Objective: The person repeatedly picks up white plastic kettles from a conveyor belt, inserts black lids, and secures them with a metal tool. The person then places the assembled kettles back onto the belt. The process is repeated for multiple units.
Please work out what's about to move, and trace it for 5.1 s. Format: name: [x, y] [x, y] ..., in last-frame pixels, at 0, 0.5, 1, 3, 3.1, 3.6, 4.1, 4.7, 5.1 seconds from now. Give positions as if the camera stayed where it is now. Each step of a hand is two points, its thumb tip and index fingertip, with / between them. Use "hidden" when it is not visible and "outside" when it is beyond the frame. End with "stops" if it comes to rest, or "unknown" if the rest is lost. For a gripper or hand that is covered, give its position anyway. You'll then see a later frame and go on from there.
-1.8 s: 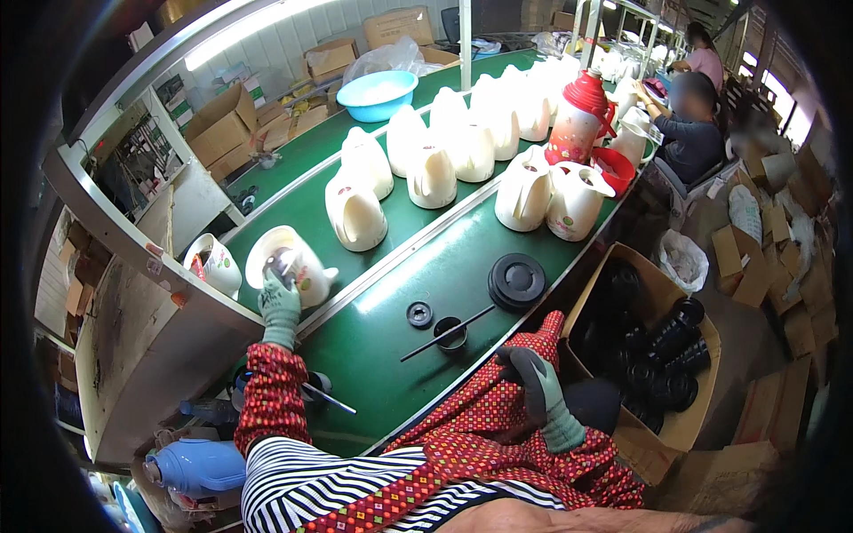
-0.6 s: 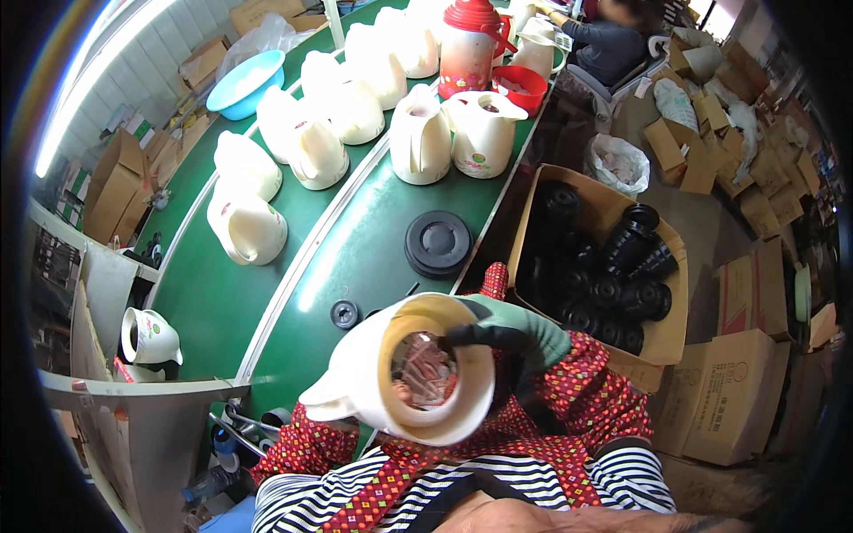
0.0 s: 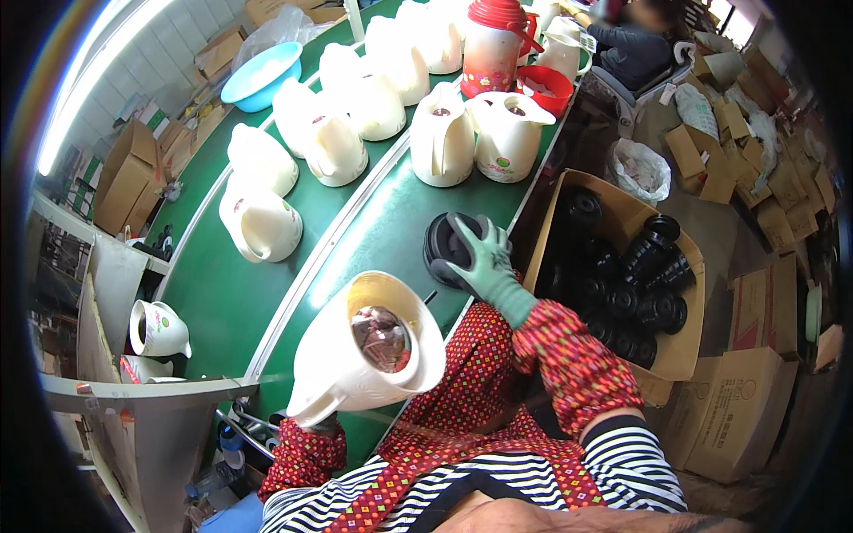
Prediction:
white plastic kettle: [365, 349] [439, 375] [481, 383] [499, 381] [498, 387] [517, 395] [526, 409] [539, 405] [538, 416]
round black lid: [454, 245] [520, 364] [562, 368] hidden hidden hidden hidden [561, 357] [549, 381]
metal ring tool with rod handle: [429, 297] [429, 297] [429, 297] [429, 297] [429, 297] [429, 297] [429, 297] [429, 297] [399, 310]
left hand: [346, 346]/[346, 320] [426, 371]/[435, 329] [418, 365]/[414, 342] [465, 350]/[465, 316] [468, 352]/[470, 314] [483, 442]/[516, 396] [492, 429]/[522, 404] [401, 366]/[392, 310] [403, 348]/[406, 315]
right hand: [440, 273]/[450, 221] [511, 399]/[527, 314] [569, 356]/[539, 324] [551, 403]/[553, 353] [538, 418]/[556, 359] [504, 469]/[531, 403] [563, 429]/[573, 365] [602, 350]/[579, 356] [566, 391]/[564, 382]

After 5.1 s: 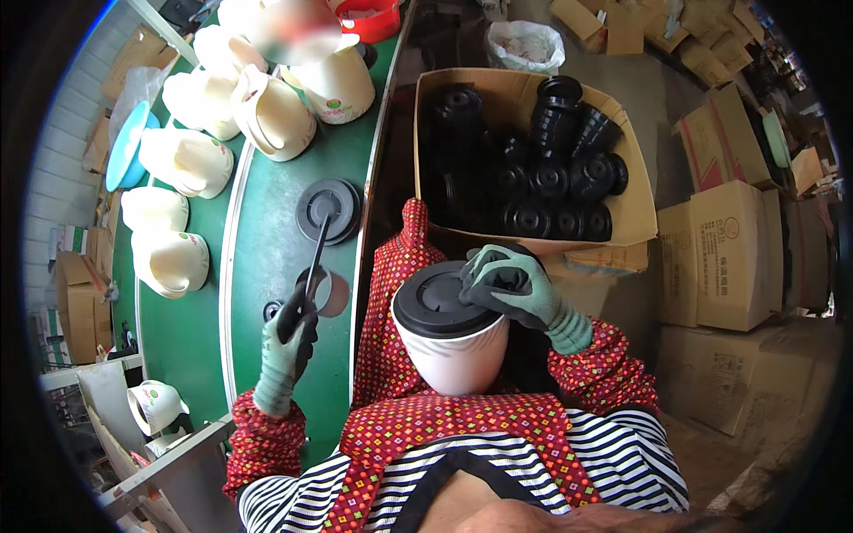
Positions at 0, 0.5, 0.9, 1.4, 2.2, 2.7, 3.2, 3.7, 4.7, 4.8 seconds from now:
white plastic kettle: [453, 340] [466, 319] [460, 314] [452, 307] [439, 326] [407, 274] [174, 338] [147, 280] [149, 267] [149, 267]
white plastic kettle: [157, 406] [157, 406] [157, 406] [157, 406] [157, 406] [157, 406] [157, 406] [157, 406] [172, 350] [192, 346]
round black lid: [446, 298] [466, 294] [442, 289] [447, 307] [443, 278] hidden hidden hidden hidden hidden
metal ring tool with rod handle: [319, 282] [464, 206] [461, 234] [446, 253] [304, 273] [294, 303] stops
left hand: [312, 319]/[305, 287] [434, 262]/[457, 206] [575, 313]/[570, 262] [342, 244]/[360, 223] [280, 327]/[309, 338] [332, 373]/[284, 337] [192, 378]/[193, 362] [153, 291]/[157, 297] [214, 369]/[187, 364] [240, 378]/[214, 372]
right hand: [474, 302]/[468, 293] [433, 222]/[430, 219] [410, 266]/[407, 264] [479, 296]/[450, 226] [467, 330]/[447, 252] [452, 201]/[446, 204] [316, 288]/[311, 275] [354, 323]/[337, 301] [267, 330]/[246, 270] [241, 324]/[228, 251]

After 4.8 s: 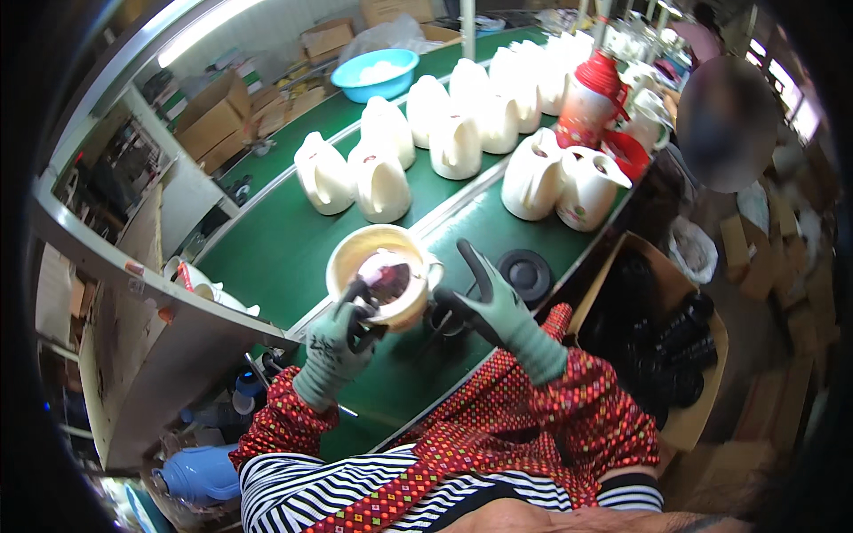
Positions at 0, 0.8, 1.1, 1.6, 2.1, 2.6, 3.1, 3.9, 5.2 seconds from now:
white plastic kettle: [381, 276] [479, 356] [437, 331] [482, 342] [546, 375] [559, 389] [565, 409] [545, 392] [539, 390]
round black lid: [522, 277] [522, 277] [526, 277] [543, 331] [602, 384] [607, 391] [598, 417] stops
left hand: [377, 331]/[367, 309] [471, 350]/[489, 331] [403, 342]/[415, 324] [462, 341]/[470, 328] [495, 339]/[494, 316] [511, 342]/[528, 329] [539, 376]/[551, 361] [493, 334]/[511, 331] [501, 354]/[508, 334]
right hand: [440, 302]/[468, 244] [539, 337]/[520, 313] [505, 300]/[517, 257] [535, 368]/[554, 293] [597, 367]/[587, 340] [607, 380]/[590, 349] [593, 392]/[576, 358] [602, 420]/[600, 367] [586, 412]/[606, 374]

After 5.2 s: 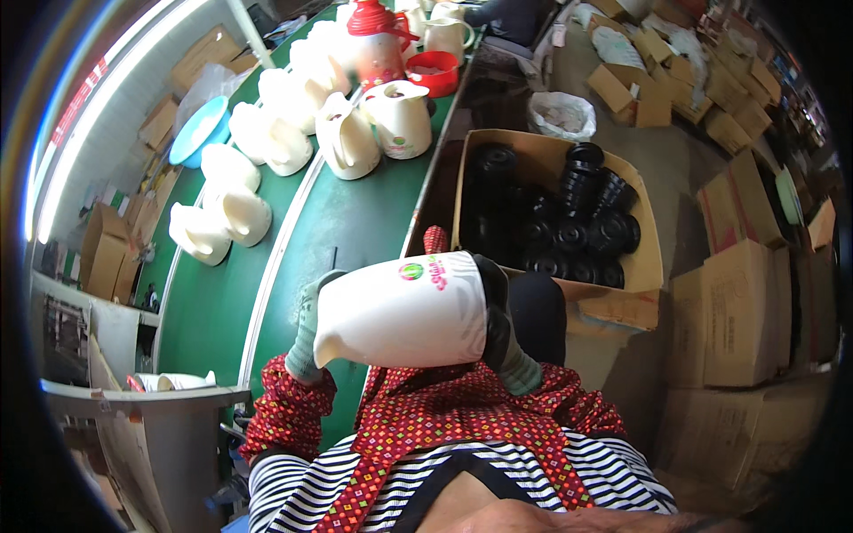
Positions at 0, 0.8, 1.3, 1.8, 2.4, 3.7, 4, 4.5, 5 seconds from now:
white plastic kettle: [403, 312] [422, 311] [412, 295] [474, 335] [471, 300] [471, 300] [471, 300] [463, 309] [367, 273]
round black lid: [488, 306] hidden hidden [479, 289] [477, 265] [477, 265] [477, 265] [472, 273] hidden
metal ring tool with rod handle: [333, 261] [333, 261] [333, 261] [329, 299] [427, 251] [467, 283] [467, 274] [366, 260] [354, 269]
left hand: [361, 301]/[360, 281] [415, 363]/[423, 313] [420, 338]/[392, 291] [336, 340]/[310, 297] [401, 260]/[405, 235] [446, 261]/[461, 229] [451, 254]/[468, 241] [350, 282]/[342, 287] [344, 352]/[332, 310]
right hand: [470, 307]/[472, 262] [453, 355]/[429, 315] [479, 311]/[495, 263] [477, 298]/[489, 286] [487, 249]/[472, 210] [487, 272]/[484, 239] [479, 276]/[492, 235] [480, 315]/[488, 277] [434, 211]/[406, 226]

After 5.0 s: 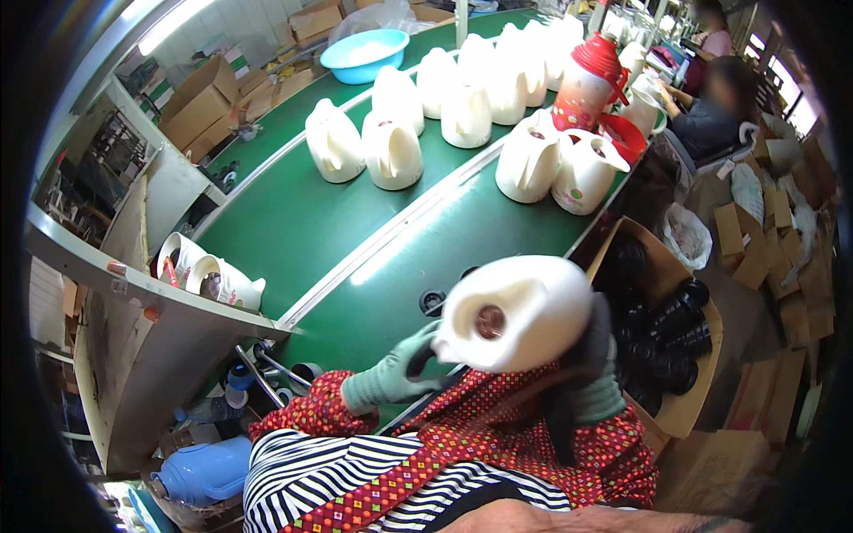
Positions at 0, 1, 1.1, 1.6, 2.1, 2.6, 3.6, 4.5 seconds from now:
white plastic kettle: [514, 314] [336, 192] stops
metal ring tool with rod handle: [467, 281] [434, 282] stops
stack of black lids: [624, 263] [624, 263] [624, 263] [625, 262] [625, 256] [605, 260] [642, 257] [490, 193]
left hand: [449, 376]/[460, 329] [404, 206]/[387, 173] [527, 243]/[533, 202] [612, 287]/[626, 257] [615, 274]/[634, 250] [610, 276]/[630, 252] [633, 285]/[652, 245] [448, 219]/[476, 211]
right hand: [602, 296]/[568, 291] [636, 328]/[637, 326] [625, 314]/[639, 313] [621, 299]/[628, 300] [637, 282]/[642, 265] [607, 283]/[595, 281] [641, 294]/[662, 279] [481, 211]/[488, 161]

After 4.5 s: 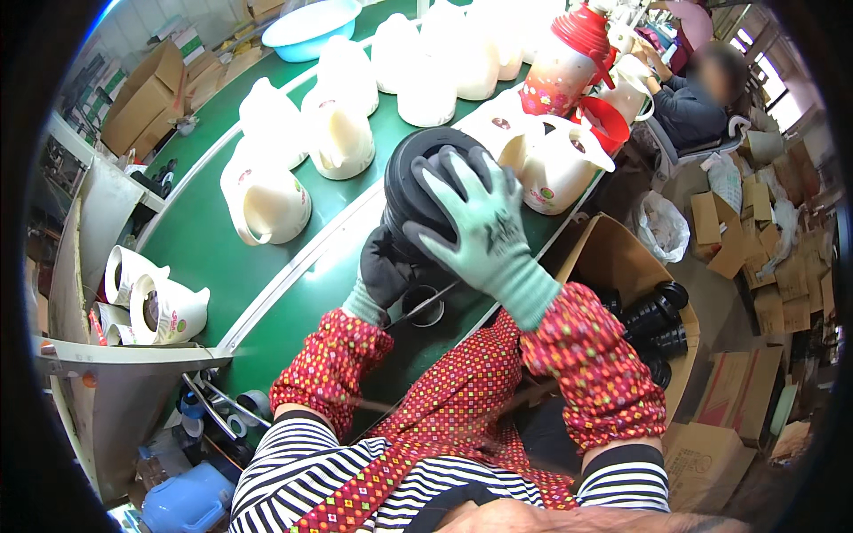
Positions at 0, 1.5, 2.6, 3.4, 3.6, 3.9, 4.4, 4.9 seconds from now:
stack of black lids: [435, 200] [406, 226] hidden hidden hidden [398, 228] stops
stack of black lids: [656, 309] [656, 309] [654, 307] [652, 305] [652, 311] [653, 304] [628, 293] [531, 237]
left hand: [386, 229]/[420, 218] [378, 216]/[383, 167] [675, 301]/[695, 269] [656, 311]/[675, 296] [651, 310]/[671, 299] [653, 313]/[673, 296] [628, 314]/[631, 258] [481, 246]/[509, 241]
right hand: [416, 234]/[424, 168] [585, 310]/[582, 292] [623, 334]/[617, 335] [642, 333]/[636, 315] [648, 319]/[642, 303] [646, 319]/[641, 303] [650, 312]/[646, 302] [523, 257]/[548, 201]

